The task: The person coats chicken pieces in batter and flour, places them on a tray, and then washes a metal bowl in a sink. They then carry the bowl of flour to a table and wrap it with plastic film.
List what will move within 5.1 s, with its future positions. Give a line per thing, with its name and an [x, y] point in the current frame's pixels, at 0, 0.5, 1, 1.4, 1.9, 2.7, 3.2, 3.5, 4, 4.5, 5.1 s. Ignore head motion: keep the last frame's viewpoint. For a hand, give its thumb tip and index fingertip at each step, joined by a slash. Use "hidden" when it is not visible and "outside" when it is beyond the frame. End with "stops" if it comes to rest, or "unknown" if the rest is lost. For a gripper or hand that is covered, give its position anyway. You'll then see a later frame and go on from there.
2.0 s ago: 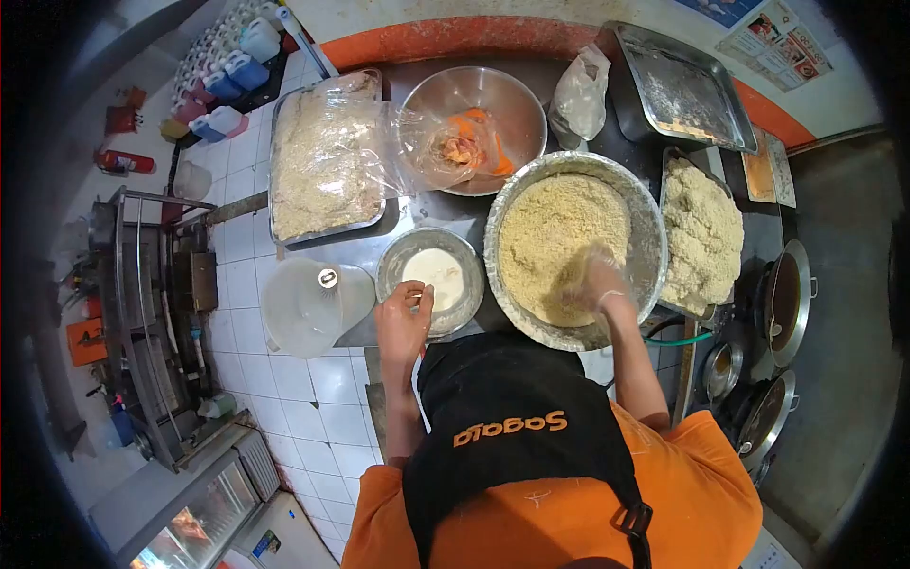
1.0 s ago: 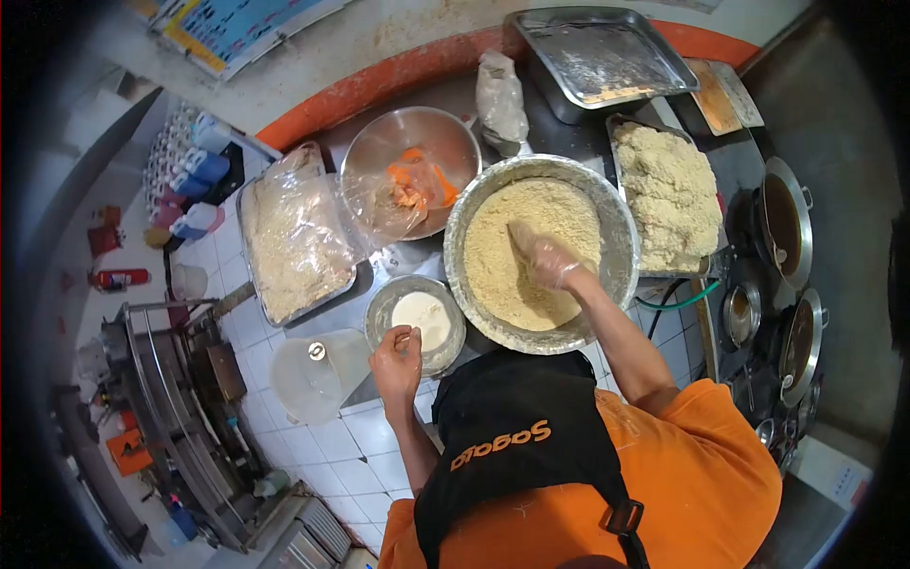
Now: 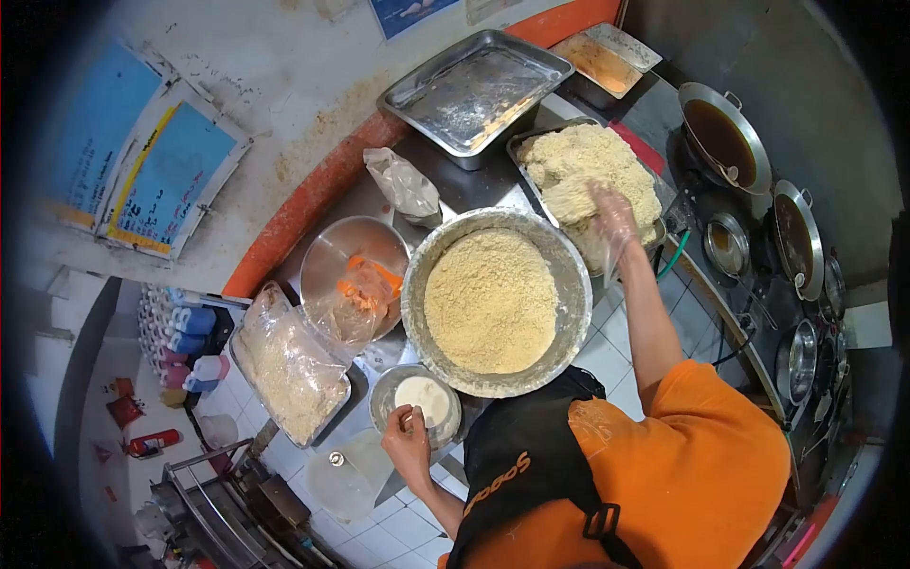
chicken piece: [357, 296] [357, 296] [363, 297] [367, 297] [373, 298] [336, 342] [402, 403] [438, 408] [431, 399] [424, 401] [403, 410]
left hand: [415, 411]/[409, 411] [377, 366]/[371, 363] [373, 299]/[375, 295] [359, 306]/[352, 311] [374, 306]/[370, 310] [331, 347]/[322, 342] [404, 401]/[393, 403] [442, 412]/[438, 401] [414, 396]/[414, 397] [411, 402]/[405, 402] [401, 412]/[388, 413]
right hand: [582, 190]/[596, 182] [574, 178]/[605, 153] [589, 231]/[599, 197] [530, 302]/[525, 283] [519, 280]/[509, 267] [506, 282]/[495, 273] [503, 294]/[488, 287] [501, 294]/[486, 288] [478, 308]/[463, 299] [477, 345]/[436, 315] [489, 339]/[462, 321]

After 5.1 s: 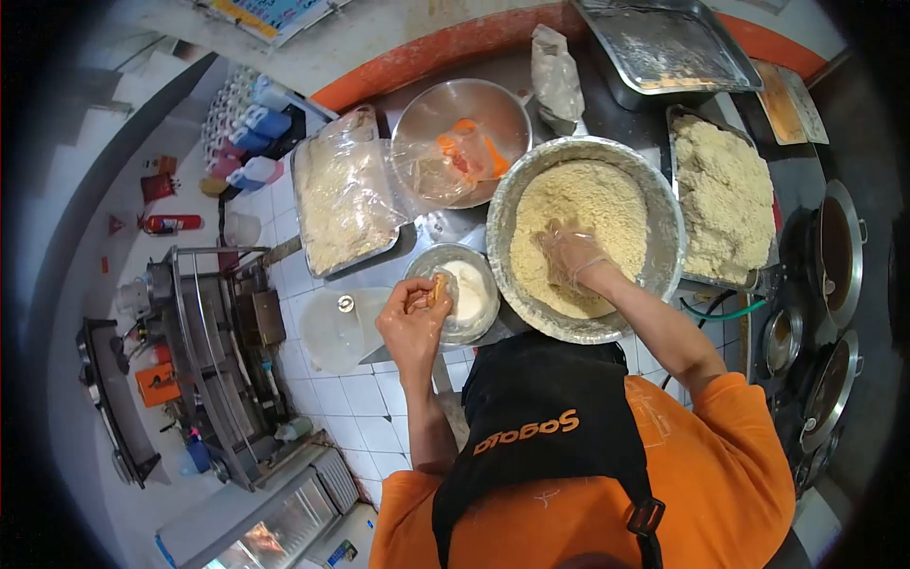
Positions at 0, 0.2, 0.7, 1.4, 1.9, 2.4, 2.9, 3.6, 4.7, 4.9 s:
chicken piece: [444, 290] [517, 249] hidden hidden hidden hidden hidden hidden [712, 135] [707, 134]
left hand: [441, 292]/[428, 285] [509, 255]/[490, 245] [492, 273]/[483, 266] [452, 294]/[444, 294] [446, 300]/[439, 299] [447, 301]/[438, 296] [448, 299]/[440, 296] [450, 302]/[442, 298] [448, 298]/[439, 290] [444, 297]/[436, 289]
right hand: [558, 269]/[542, 237] [579, 262]/[580, 260] [587, 273]/[596, 256] [579, 231]/[568, 198] [568, 220]/[582, 203] [577, 276]/[593, 254] [570, 233]/[575, 219] [556, 217]/[580, 208] [723, 124]/[726, 134] [734, 132]/[737, 137]

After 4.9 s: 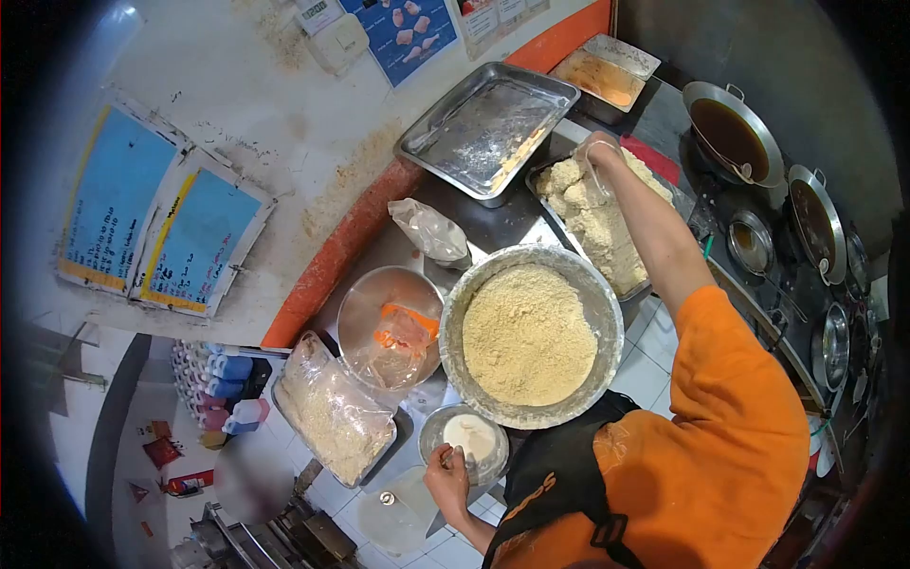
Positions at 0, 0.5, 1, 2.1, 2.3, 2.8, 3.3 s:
small metal batter bowl: [465, 444] [465, 444] [465, 444] [467, 443] [500, 466] [533, 559] outside
large steel mixing bowl: [391, 327] [391, 327] [391, 327] [388, 331] [390, 313] [337, 274] [336, 428]
clear plastic bag with orange print: [398, 343] [398, 343] [398, 343] [398, 343] [389, 341] [322, 329] [313, 490]
left hand: [457, 450]/[447, 448] [461, 449]/[448, 446] [455, 468]/[449, 464] [494, 472]/[490, 476] [525, 498]/[520, 503] outside outside
right hand: [582, 152]/[586, 152] [556, 159]/[569, 153] [575, 245]/[581, 219] [410, 299]/[411, 287] [417, 278]/[419, 272] [384, 248]/[372, 237] [424, 435]/[397, 418]

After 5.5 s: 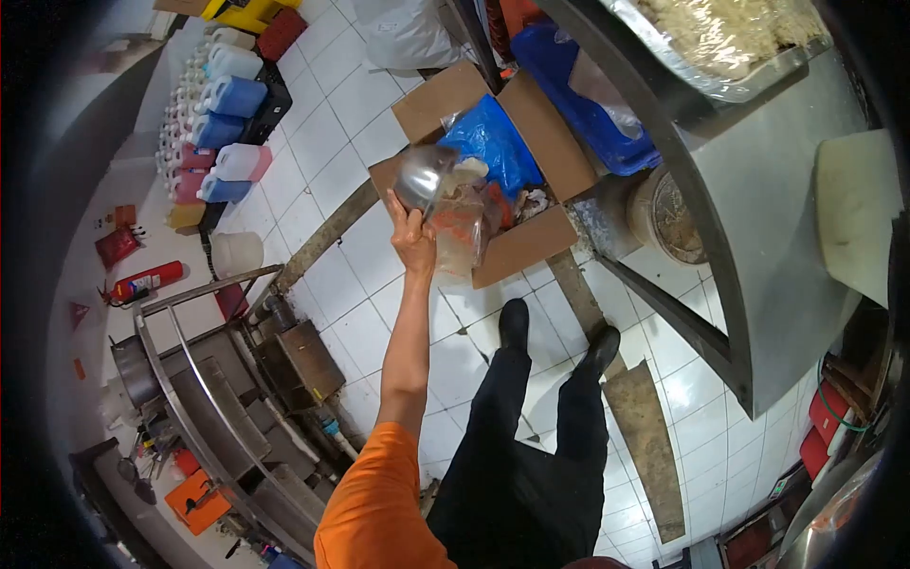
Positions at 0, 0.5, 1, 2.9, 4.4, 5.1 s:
small metal batter bowl: hidden hidden [426, 172] [237, 479] [248, 487] [248, 487]
large steel mixing bowl: hidden hidden [818, 526] [234, 503] [495, 425] [264, 549]
clear plastic bag with orange print: hidden hidden [835, 488] [251, 442] [425, 243] [425, 243]

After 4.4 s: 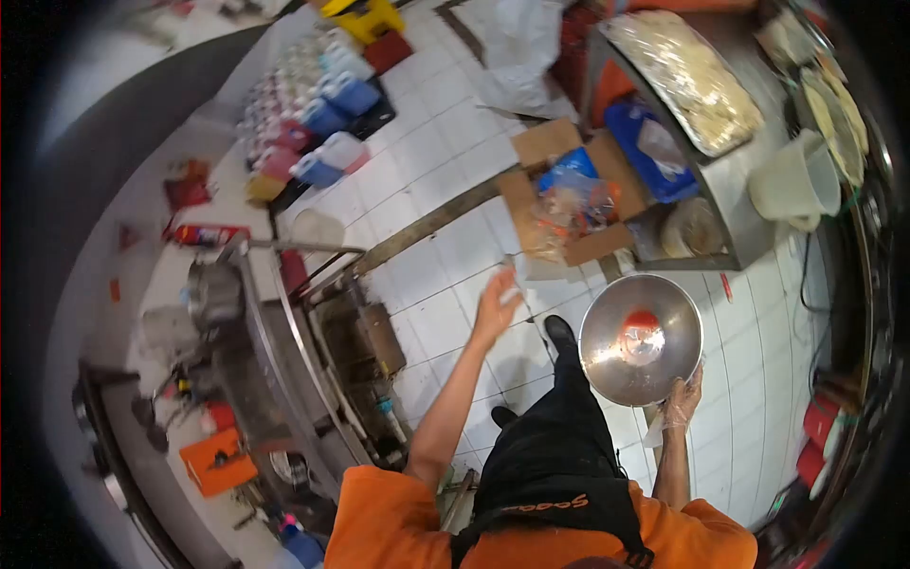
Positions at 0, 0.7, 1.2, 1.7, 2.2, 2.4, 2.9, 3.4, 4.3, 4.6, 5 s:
large steel mixing bowl: [641, 339] [354, 540] [298, 511] [312, 486] [291, 502] stops
flexible chrome faucet: [227, 458] [227, 458] [230, 472] [237, 497] stops
left hand: [518, 293]/[508, 270] outside/[376, 561] [305, 533]/[305, 530] [326, 517]/[331, 519] [279, 506]/[279, 503] [284, 492]/[282, 489] [284, 492]/[280, 486] [277, 497]/[280, 494] outside outside outside
right hand: [676, 379]/[692, 357] [336, 558]/[321, 532] [225, 479]/[222, 474] [246, 490]/[251, 490] [249, 467]/[253, 468] [249, 467]/[247, 463] [246, 471]/[250, 471] [243, 470]/[245, 468] [258, 498]/[260, 497] [274, 499]/[275, 499] [234, 497]/[237, 497]

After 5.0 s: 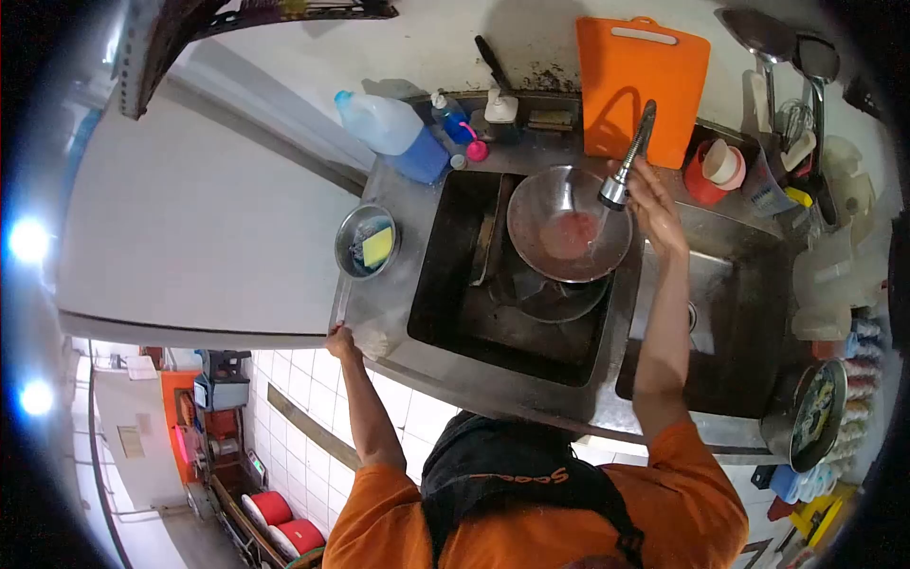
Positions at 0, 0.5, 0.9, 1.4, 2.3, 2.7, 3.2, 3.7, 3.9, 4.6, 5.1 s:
large steel mixing bowl: [570, 223] [570, 223] [570, 229] [568, 227] [538, 214] [568, 228] stops
flexible chrome faucet: [634, 149] [616, 137] [606, 124] [619, 134] stops
left hand: [345, 330]/[344, 323] [464, 260]/[462, 243] [524, 220]/[529, 195] [522, 205]/[526, 191] [492, 222]/[488, 218] [512, 205]/[507, 199] [550, 186]/[573, 186] [563, 268]/[554, 254] [559, 291]/[550, 271] [575, 190]/[576, 202] [453, 362]/[452, 347]
right hand: [643, 175]/[634, 159] [599, 178]/[586, 156] [584, 170]/[577, 147] [526, 200]/[538, 193] [581, 234]/[581, 220] [581, 192]/[577, 168] [549, 199]/[557, 194] [634, 191]/[635, 184] [637, 189]/[640, 179] [635, 178]/[635, 158] [634, 166]/[645, 150]

